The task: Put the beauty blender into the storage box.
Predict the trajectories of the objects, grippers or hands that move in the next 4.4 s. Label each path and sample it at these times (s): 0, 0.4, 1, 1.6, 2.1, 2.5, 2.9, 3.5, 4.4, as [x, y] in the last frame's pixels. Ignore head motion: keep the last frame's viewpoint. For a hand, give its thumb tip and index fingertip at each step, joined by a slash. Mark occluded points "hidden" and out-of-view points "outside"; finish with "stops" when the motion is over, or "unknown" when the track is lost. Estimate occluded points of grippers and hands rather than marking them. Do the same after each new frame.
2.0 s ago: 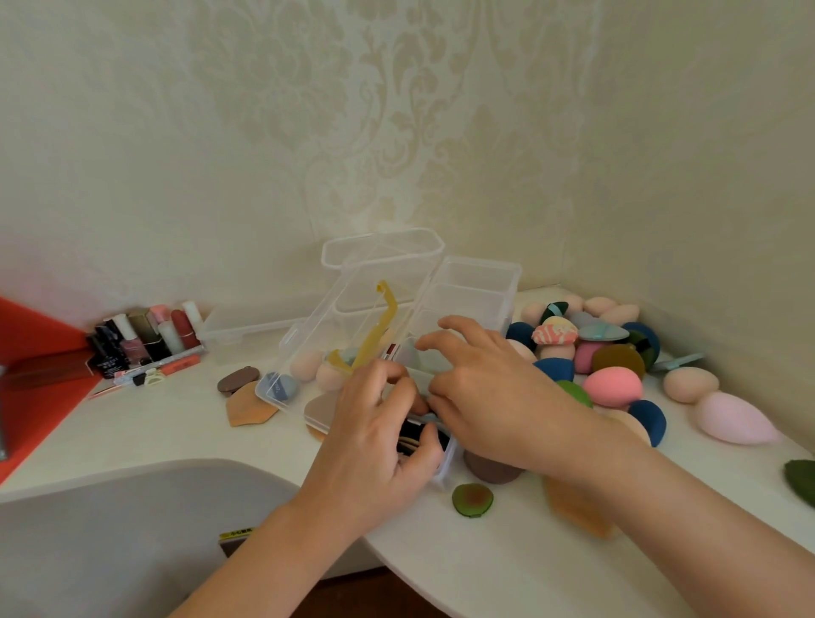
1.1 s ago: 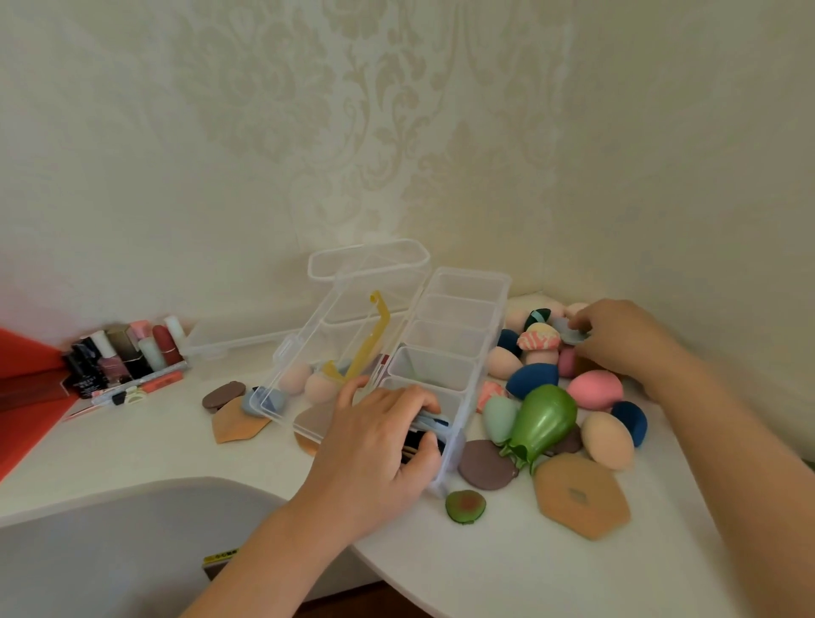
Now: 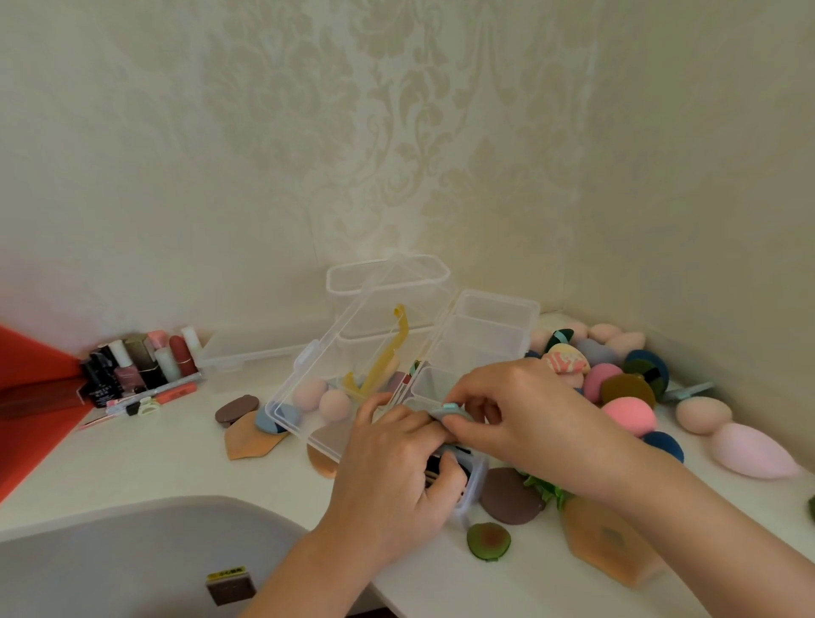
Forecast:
light blue round puff: [433, 409] [448, 416] hidden hidden hidden hidden [461, 436] stops
light blue round puff: [689, 391] [689, 391] [689, 391] [689, 391] [689, 391] [689, 391] hidden hidden [486, 361]
left hand: [446, 449]/[457, 456] [448, 448]/[451, 457] [439, 455]/[442, 459] [464, 455]/[454, 457] [474, 457]/[452, 452] [467, 451]/[451, 453] [470, 456]/[458, 430] [466, 455]/[457, 440] [473, 451]/[462, 436]
right hand: [435, 407]/[443, 411] [444, 419]/[464, 440] [460, 411]/[471, 423] [467, 410]/[462, 418] [453, 407]/[451, 408] [457, 423]/[455, 434] [579, 308]/[590, 328] [684, 388]/[684, 396] [487, 351]/[468, 329]

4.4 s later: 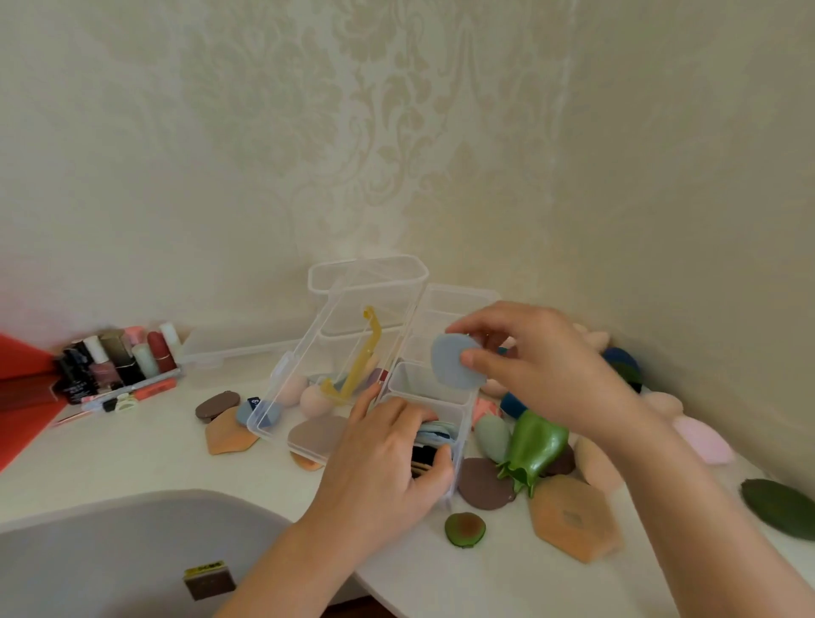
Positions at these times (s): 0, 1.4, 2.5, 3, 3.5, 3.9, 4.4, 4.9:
light blue round puff: [457, 361] hidden [431, 420] [441, 417] stops
dark teal puff with mint ribbon: [531, 338] [531, 338] [531, 338] [531, 338] [531, 338] [529, 336] [471, 335] [443, 383]
left hand: [445, 443]/[436, 429] [436, 444]/[428, 449] [447, 439]/[431, 409] [441, 439]/[429, 422] [435, 435]/[427, 424] [434, 429]/[422, 437] [435, 424]/[430, 429] [433, 422]/[437, 430]
right hand: [460, 351]/[442, 329] [423, 390]/[431, 403] [443, 401]/[466, 417] [559, 300]/[557, 326] [582, 321]/[578, 293] [529, 329]/[525, 333] [462, 344]/[470, 303] [437, 370]/[447, 366]

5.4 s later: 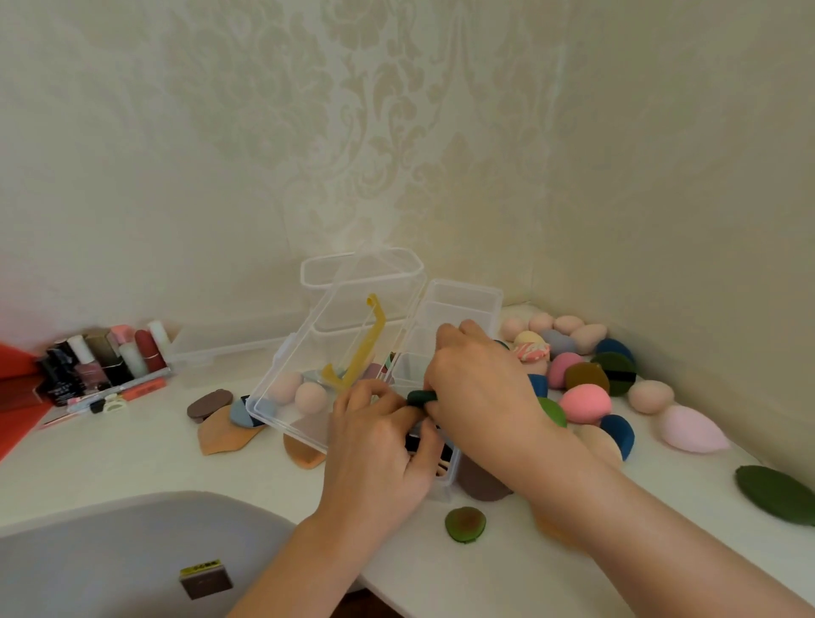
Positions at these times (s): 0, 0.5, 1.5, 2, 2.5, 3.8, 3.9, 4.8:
dark green puff with black ribbon: [615, 372] [615, 372] [615, 372] [615, 372] [623, 379] [436, 354] [433, 370] [426, 397]
left hand: [425, 416]/[422, 444] [413, 419]/[417, 443] [426, 424]/[420, 416] [435, 422]/[443, 372] [479, 412]/[442, 395] [449, 393]/[420, 374] [448, 394]/[416, 362] [449, 382]/[459, 392]
right hand: [440, 406]/[445, 395] [429, 388]/[422, 380] [429, 400]/[413, 407] [525, 291]/[516, 296] [612, 364]/[601, 337] [438, 358]/[435, 336] [429, 364]/[417, 355] [583, 374]/[596, 356]

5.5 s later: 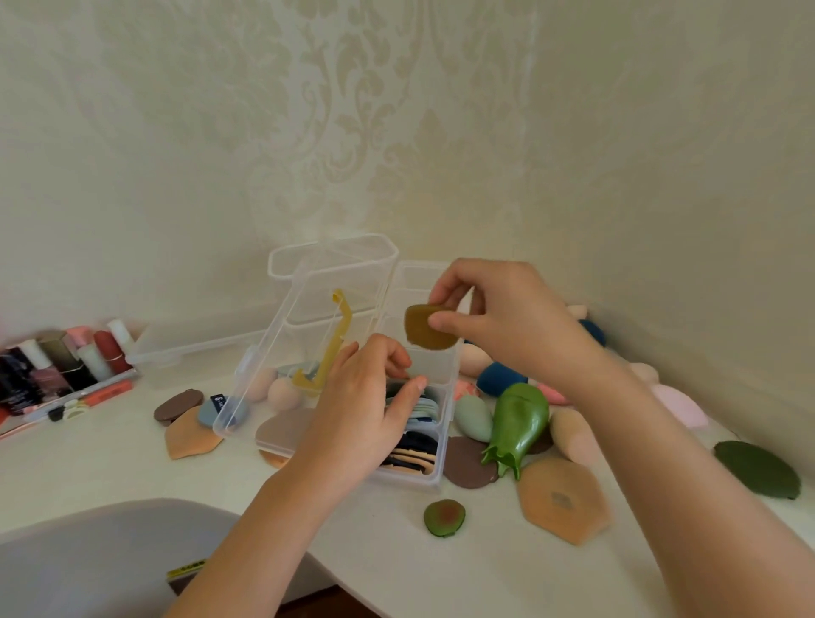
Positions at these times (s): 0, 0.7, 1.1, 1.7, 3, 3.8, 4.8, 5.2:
olive brown puff: [430, 326] [419, 367] [402, 377] hidden [427, 378] hidden hidden hidden
dark green leaf-shaped puff: [756, 469] [756, 469] [756, 469] [756, 469] [636, 381] [436, 302] [415, 358] [410, 369]
left hand: [423, 377]/[408, 366] [421, 378]/[395, 390] [420, 382]/[399, 368] [421, 376]/[434, 376] [415, 382]/[438, 365] [417, 382]/[420, 387] [432, 386]/[405, 380] [437, 393]/[406, 353]
right hand: [428, 320]/[429, 306] [408, 356]/[405, 348] [415, 364]/[403, 368] [563, 351]/[558, 345] [656, 377]/[631, 331] [448, 295]/[420, 290] [428, 377]/[433, 371] [419, 358]/[424, 372]

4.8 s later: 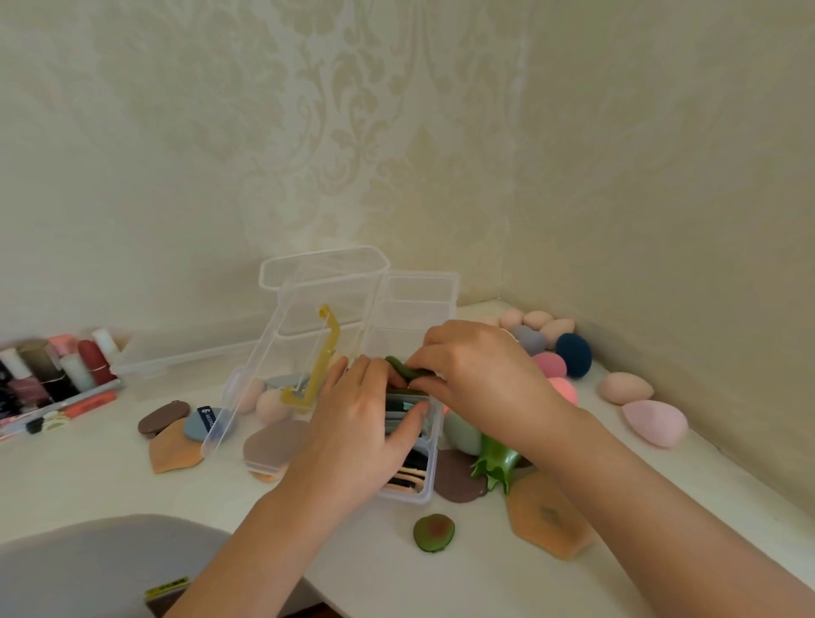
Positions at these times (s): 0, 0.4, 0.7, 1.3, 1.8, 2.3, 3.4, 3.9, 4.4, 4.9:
clear plastic compartment storage box: [372, 359] [372, 359] [371, 360] [351, 376] [338, 379] [347, 381] stops
dark green leaf-shaped puff: [406, 371] [400, 384] [406, 387] [386, 399] stops
mauve round puff: [458, 475] [458, 475] [458, 475] [456, 474] [444, 459] [447, 353] [373, 383] [370, 387] [380, 401] [380, 401]
left hand: [423, 399]/[395, 393] [428, 406]/[397, 366] [426, 403]/[407, 379] [406, 405]/[388, 391] [392, 406]/[374, 392] [400, 403]/[380, 396] [403, 412]/[364, 387] [405, 416]/[367, 377] [398, 403]/[387, 380] [401, 403]/[385, 391]
right hand: [419, 391]/[424, 384] [409, 371]/[414, 385] [407, 370]/[413, 369] [446, 480]/[436, 435] [432, 445]/[435, 428] [452, 342]/[447, 331] [376, 364]/[358, 356] [393, 373]/[374, 383] [468, 379]/[481, 374] [503, 460]/[525, 425]

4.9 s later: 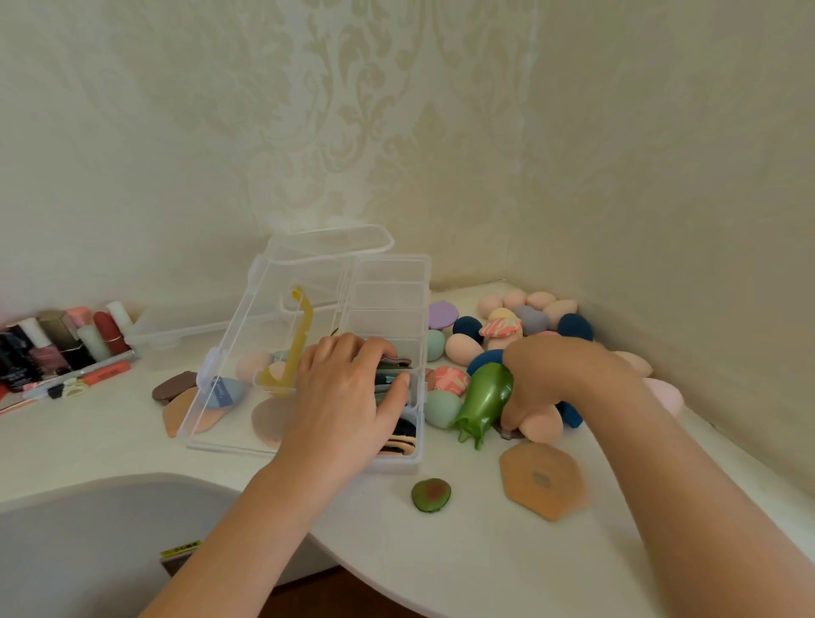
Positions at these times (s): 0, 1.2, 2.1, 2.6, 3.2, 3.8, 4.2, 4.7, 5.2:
clear plastic compartment storage box: [353, 350] [351, 351] [352, 353] [345, 358] [333, 359] stops
dark brown puff: [512, 427] [490, 307] [380, 350] [373, 354] [364, 360] stops
small dusty pink puff: [439, 380] [439, 380] [439, 380] [439, 380] [439, 380] [417, 379] [430, 323] [364, 329] [360, 343]
left hand: [402, 373]/[387, 363] [401, 374]/[385, 362] [402, 386]/[387, 378] [395, 387]/[381, 381] [384, 382]/[356, 355] [377, 382]/[354, 361] [389, 377]/[359, 363] [394, 375]/[364, 350] [391, 371]/[377, 350]
right hand: [500, 431]/[522, 398] [495, 307]/[502, 300] [392, 357]/[390, 349] [370, 341]/[364, 343] [386, 308]/[378, 312] [415, 375]/[415, 362] [446, 317]/[428, 315] [365, 327]/[365, 317] [369, 359]/[363, 347]

